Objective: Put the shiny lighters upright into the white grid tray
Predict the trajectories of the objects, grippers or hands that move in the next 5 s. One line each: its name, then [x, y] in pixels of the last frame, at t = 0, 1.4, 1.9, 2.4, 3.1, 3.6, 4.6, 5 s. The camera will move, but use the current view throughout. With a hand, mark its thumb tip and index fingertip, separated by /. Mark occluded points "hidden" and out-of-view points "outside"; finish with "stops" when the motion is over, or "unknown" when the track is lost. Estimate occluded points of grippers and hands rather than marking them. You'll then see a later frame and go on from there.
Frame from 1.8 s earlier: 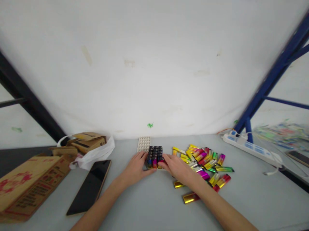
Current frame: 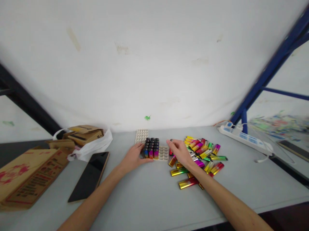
silver and gold lighter: [171, 142] [163, 147] [160, 144] stops
pink and gold lighter: [173, 161] [173, 161] [173, 156] [177, 139] [174, 144] [172, 145] [168, 143] [163, 146]
right hand: [167, 140]/[173, 150] [165, 148]/[164, 147] [173, 159]/[172, 158] [171, 140]/[174, 141] [168, 141]/[173, 152] [166, 143]/[171, 151] [165, 143]/[168, 149] [162, 147]/[164, 149]

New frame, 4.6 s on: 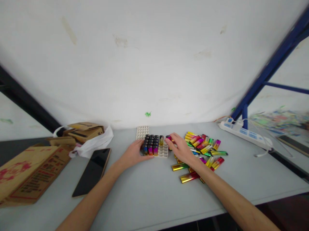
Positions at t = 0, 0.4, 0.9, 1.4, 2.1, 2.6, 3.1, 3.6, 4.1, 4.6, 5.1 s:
pink and gold lighter: [169, 139] [164, 142] [161, 142] stops
red and gold lighter: [172, 145] [172, 145] [172, 145] [172, 144] [171, 147] [178, 137] [176, 139] [175, 141] stops
right hand: [166, 139]/[169, 145] [163, 144]/[165, 145] [170, 140]/[170, 140] [168, 144]/[170, 138] [169, 157]/[165, 141] [177, 129]/[178, 141] [174, 132]/[174, 142] [173, 136]/[173, 144] [174, 138]/[175, 145] [172, 139]/[175, 146] [171, 140]/[174, 146]

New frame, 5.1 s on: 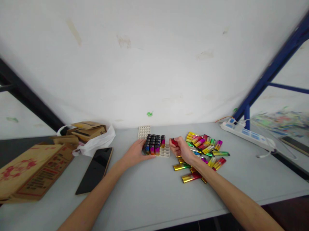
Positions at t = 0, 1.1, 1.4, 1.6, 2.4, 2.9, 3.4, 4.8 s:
red and gold lighter: [175, 142] [164, 145] stops
red and gold lighter: hidden hidden hidden [191, 135] [192, 129] [186, 132] [177, 136] [178, 140]
right hand: [172, 140]/[175, 146] [165, 147]/[164, 147] [169, 141]/[171, 144] [186, 135]/[186, 135] [190, 131]/[188, 129] [185, 127]/[183, 135] [175, 132]/[176, 142] [176, 138]/[180, 145]

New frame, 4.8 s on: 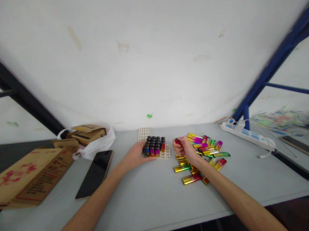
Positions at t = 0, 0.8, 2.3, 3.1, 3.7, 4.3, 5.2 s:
red and gold lighter: [178, 142] [175, 145] [163, 149] stops
magenta and gold lighter: [195, 139] [195, 139] hidden [192, 137] [186, 131] [175, 141] [175, 144]
right hand: [176, 140]/[180, 146] [173, 142]/[178, 148] [184, 135]/[184, 138] [191, 137]/[190, 139] [182, 130]/[182, 137] [174, 134]/[174, 146] [172, 141]/[174, 148]

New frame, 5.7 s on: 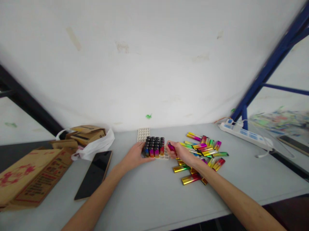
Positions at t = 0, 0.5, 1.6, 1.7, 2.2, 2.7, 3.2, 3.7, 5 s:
magenta and gold lighter: [171, 148] [169, 146] [162, 150] [162, 150] [161, 153] stops
green and gold lighter: [182, 168] [182, 168] [182, 168] [182, 168] [181, 169] [177, 135] [177, 142] stops
right hand: [168, 144]/[171, 152] [167, 147]/[168, 149] [156, 155]/[164, 153] [158, 155]/[167, 154] [180, 176]/[178, 172] [176, 133]/[180, 135] [174, 141]/[172, 137] [172, 140]/[173, 147] [172, 139]/[172, 146]

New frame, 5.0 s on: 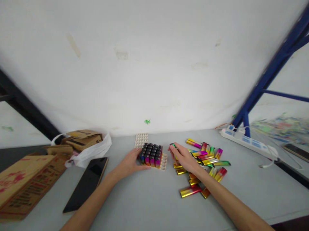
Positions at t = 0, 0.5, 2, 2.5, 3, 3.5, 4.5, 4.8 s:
green and gold lighter: [174, 148] [167, 152] stops
silver and gold lighter: hidden hidden [191, 139] [185, 143] [179, 146] [176, 148] stops
right hand: [170, 146]/[170, 154] [166, 152]/[169, 157] [191, 140]/[189, 137] [185, 138]/[182, 140] [173, 146]/[177, 153] [175, 143]/[171, 151] [177, 145]/[181, 155] [177, 141]/[170, 147]

